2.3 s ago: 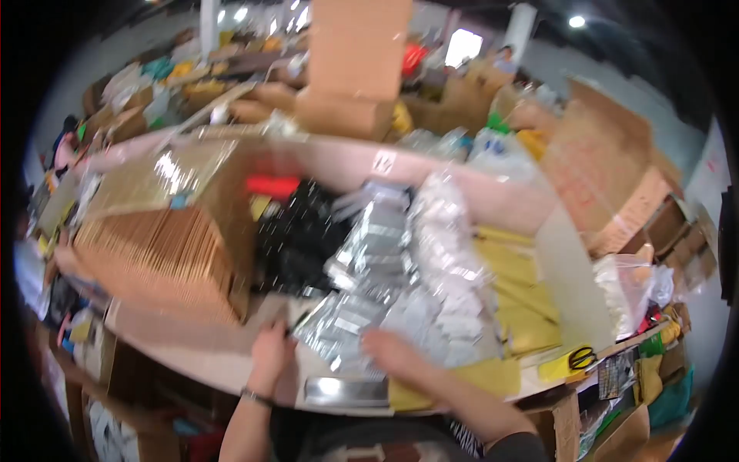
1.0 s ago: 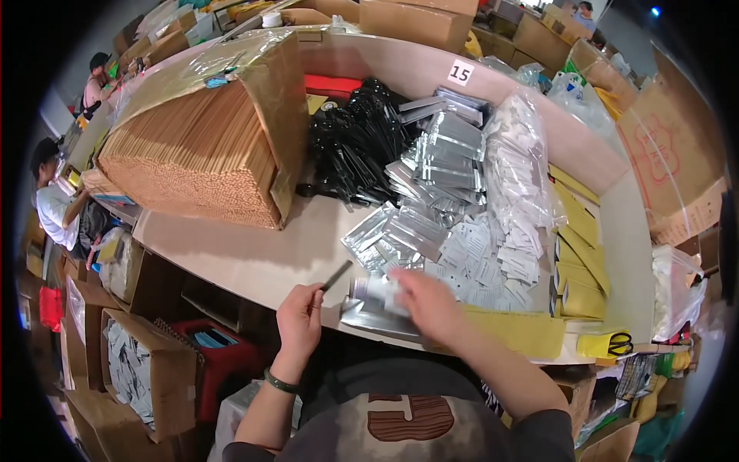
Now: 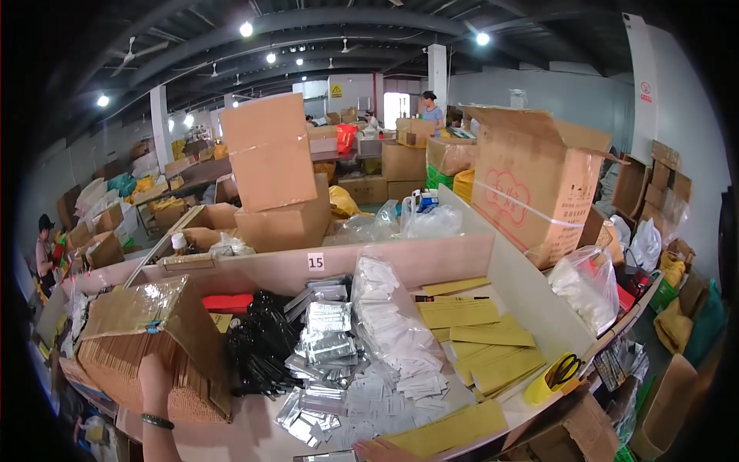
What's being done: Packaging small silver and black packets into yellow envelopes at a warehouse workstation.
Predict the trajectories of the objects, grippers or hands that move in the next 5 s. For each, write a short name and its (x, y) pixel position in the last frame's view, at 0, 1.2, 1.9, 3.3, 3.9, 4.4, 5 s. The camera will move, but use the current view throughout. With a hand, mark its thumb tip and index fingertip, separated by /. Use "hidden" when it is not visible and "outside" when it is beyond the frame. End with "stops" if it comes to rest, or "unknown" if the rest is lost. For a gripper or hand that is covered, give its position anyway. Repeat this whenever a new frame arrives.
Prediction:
metal scoop tray: (326, 457) (321, 448) (343, 450) hidden (347, 440) (344, 455) (317, 454)
yellow envelope: (445, 432) (440, 440) (508, 361) hidden hidden hidden hidden
yellow envelope: hidden hidden (439, 440) hidden (432, 429) (422, 435) (422, 435)
left hand: (165, 367)/(163, 368) (362, 460)/(354, 444) outside/(308, 461) outside/(434, 438) outside/(324, 451) outside/(328, 447) (263, 380)/(266, 365)
right hand: outside outside/(363, 453) (502, 379)/(490, 346) (384, 430)/(373, 419) (380, 447)/(390, 443) (390, 425)/(389, 420) (367, 417)/(369, 415)

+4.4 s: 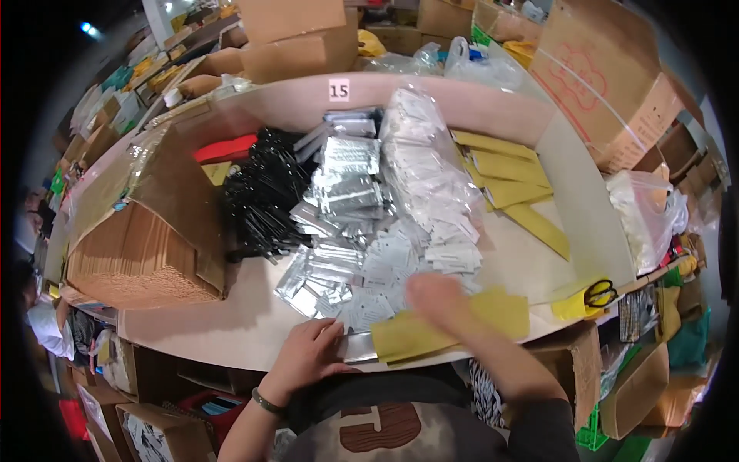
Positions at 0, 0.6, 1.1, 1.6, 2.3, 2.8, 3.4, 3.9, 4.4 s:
metal scoop tray: (359, 346) (326, 345) stops
black plastic spoon: hidden hidden hidden (260, 215) (355, 351) (347, 346) (339, 339) stops
small white packet: hidden (383, 272) (359, 216) (346, 242) (359, 340) (334, 333) stops
left hand: (341, 361)/(339, 325) (269, 237)/(272, 217) (291, 277)/(292, 272) (270, 247)/(277, 239) (344, 351)/(343, 346) (166, 241)/(160, 244) (118, 234)/(117, 226) (293, 350)/(298, 341) (296, 340)/(295, 340)
right hand: (412, 300)/(411, 292) (387, 287)/(390, 284) (369, 209)/(365, 200) (359, 241)/(360, 235) (383, 352)/(372, 333) (378, 354)/(366, 339) (359, 347)/(359, 326) (370, 343)/(369, 330) (394, 357)/(398, 339)

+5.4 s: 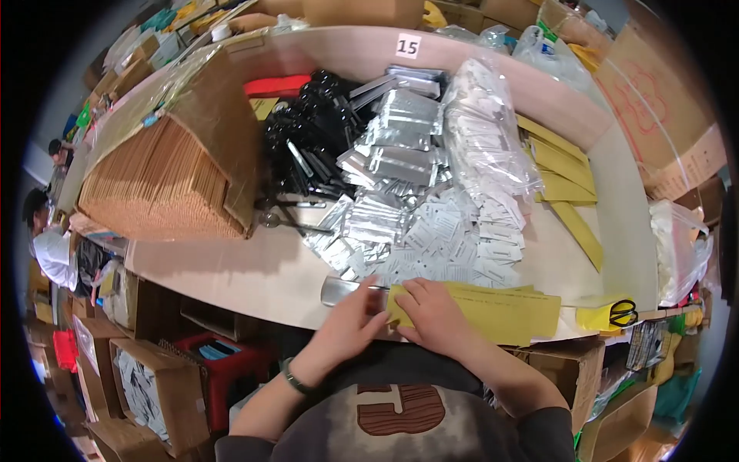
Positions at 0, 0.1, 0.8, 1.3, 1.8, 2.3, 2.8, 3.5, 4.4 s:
metal scoop tray: (349, 293) (370, 306) (467, 338) (381, 311) (357, 308) stops
yellow envelope: (479, 312) (482, 311) (570, 239) stops
yellow envelope: hidden hidden (508, 310) (497, 312) (481, 312) stops
black plastic spoon: (296, 225) (296, 225) (296, 225) (296, 225) (296, 225) (309, 230) (288, 249) (347, 304) (359, 312)
small white packet: hidden hidden hidden hidden (505, 233) (410, 241) (372, 233) (362, 302) (362, 302)
left hand: (387, 322)/(377, 285) (358, 311)/(345, 268) (417, 368)/(425, 340) (347, 337)/(350, 298) (321, 306)/(310, 269) (287, 234)/(293, 221) (279, 273)/(278, 258) (325, 275)/(325, 272) (272, 300)/(276, 297)
right hand: (403, 327)/(401, 303) (407, 327)/(400, 305) (430, 323)/(441, 302) (422, 308)/(429, 310) (503, 240)/(499, 232) (431, 251)/(431, 239) (381, 238)/(383, 237) (394, 325)/(380, 308) (413, 334)/(394, 319)

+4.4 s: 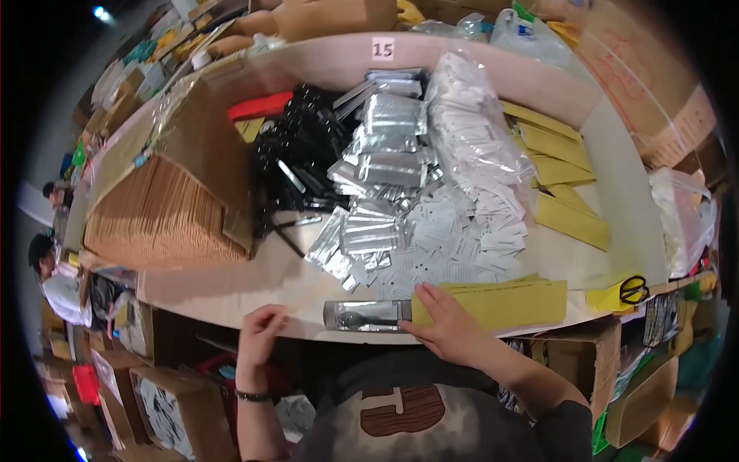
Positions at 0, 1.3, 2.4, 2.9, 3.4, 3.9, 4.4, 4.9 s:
metal scoop tray: (368, 315) (368, 315) (368, 315) (368, 315) (373, 309) (386, 314) (387, 319) (492, 350)
yellow envelope: (491, 305) (491, 305) (491, 305) (491, 305) (488, 310) (486, 311) (483, 304) (578, 239)
pair of wooden chopsticks: (289, 310) (202, 347) (376, 300) (348, 312) (369, 295) (383, 300) hidden hidden
left hand: (283, 316)/(286, 313) (219, 344)/(222, 342) (330, 315)/(332, 306) (300, 319)/(299, 317) (351, 297)/(327, 281) (373, 307)/(366, 292) (377, 324)/(377, 295) (435, 370)/(448, 341)
right hand: (423, 338)/(402, 325) (432, 332)/(410, 320) (418, 338)/(397, 325) (416, 337)/(396, 322) (416, 335)/(419, 311) (414, 336)/(413, 313) (404, 335)/(397, 325) (440, 338)/(439, 313)

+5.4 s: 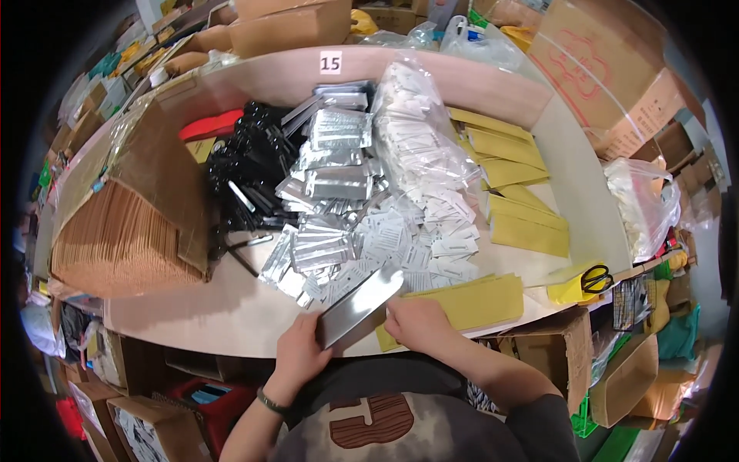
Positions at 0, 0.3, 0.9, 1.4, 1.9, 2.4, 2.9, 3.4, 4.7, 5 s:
metal scoop tray: (360, 308) (338, 335) (321, 334) stops
yellow envelope: (456, 308) (450, 310) (435, 319) stops
black plastic spoon: (240, 260) (240, 260) (240, 260) (258, 264) (261, 283) (267, 298) (280, 314) (313, 335) hidden hidden
small white packet: hidden hidden (425, 242) (373, 218) (341, 203) (341, 205) (316, 330) (322, 325) hidden hidden
left hand: (334, 346)/(322, 318) (325, 357)/(324, 317) (239, 305)/(241, 286) (244, 264)/(245, 258) (262, 303)/(262, 299) (265, 318)/(264, 313) (271, 333)/(270, 326) (285, 306)/(284, 302) (100, 383)/(101, 379) unknown
right hand: (386, 319)/(398, 319) (366, 327)/(372, 324) (429, 243)/(429, 241) (379, 235)/(378, 228) (358, 209)/(357, 204) (352, 204)/(349, 201) (342, 324)/(335, 312) (365, 346)/(351, 333) (385, 335)/(371, 324) (388, 326)/(372, 314)

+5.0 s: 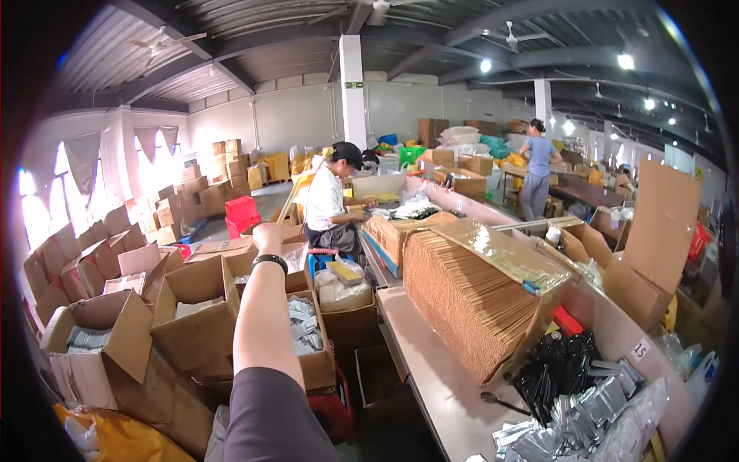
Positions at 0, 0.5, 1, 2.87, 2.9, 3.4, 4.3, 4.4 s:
pair of wooden chopsticks: (289, 202) (500, 322) outside hidden hidden hidden hidden hidden
left hand: (279, 226)/(279, 227) (447, 324)/(447, 329) outside outside outside (463, 456)/(481, 440) (509, 405)/(511, 406) (486, 408)/(489, 411)

